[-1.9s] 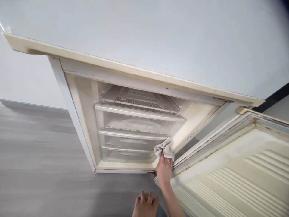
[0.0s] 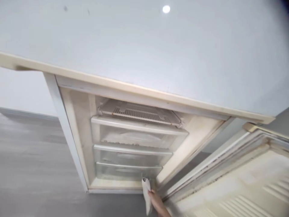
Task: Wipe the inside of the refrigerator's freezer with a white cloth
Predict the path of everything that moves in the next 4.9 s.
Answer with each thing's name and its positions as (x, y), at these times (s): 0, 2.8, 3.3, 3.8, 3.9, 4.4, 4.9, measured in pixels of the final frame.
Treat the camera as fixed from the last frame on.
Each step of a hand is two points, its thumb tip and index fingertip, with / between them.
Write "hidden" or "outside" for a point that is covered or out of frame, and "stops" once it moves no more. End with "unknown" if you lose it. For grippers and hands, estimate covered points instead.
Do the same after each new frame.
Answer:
white cloth: (147, 194) hidden hidden outside outside hidden (261, 175)
freezer door: (239, 184) outside hidden outside outside outside outside

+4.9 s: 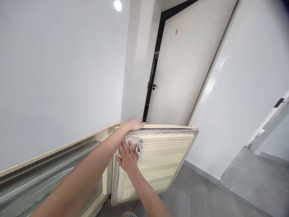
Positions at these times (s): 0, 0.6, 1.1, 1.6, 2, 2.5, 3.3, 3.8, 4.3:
white cloth: (132, 146) (178, 145) (148, 156) (170, 157) (131, 166) (184, 163) (142, 172) (179, 167) (126, 185)
freezer door: (150, 162) (150, 160) (154, 159) (152, 160) (154, 161) (152, 159) (154, 157) (153, 156) (154, 153)
right hand: (117, 154)/(118, 143) (173, 146)/(180, 141) (137, 161)/(140, 151) (143, 156)/(146, 143) (124, 175)/(122, 165) (178, 161)/(186, 158) (136, 178)/(133, 171) (173, 165)/(182, 164) (123, 192)/(118, 186)

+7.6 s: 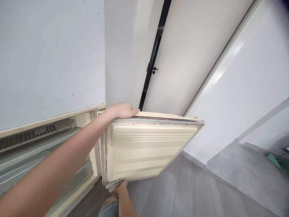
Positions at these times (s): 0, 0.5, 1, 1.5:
white cloth: hidden (137, 179) (169, 163) (130, 125)
left hand: (142, 110)/(131, 119) (141, 110)/(130, 119) (138, 111)/(137, 116) (137, 113)/(133, 118)

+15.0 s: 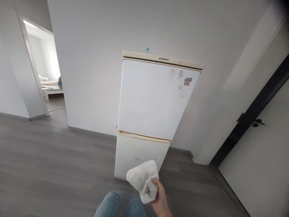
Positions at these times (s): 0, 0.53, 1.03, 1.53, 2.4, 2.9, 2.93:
white cloth: (144, 180) (145, 199) (133, 201) (137, 200) (133, 193) stops
right hand: (152, 177)/(150, 177) (152, 201)/(153, 198) (144, 212)/(134, 210) (152, 205)/(144, 195) (140, 181)/(136, 180) (146, 188)/(146, 196) (146, 188)/(147, 197)

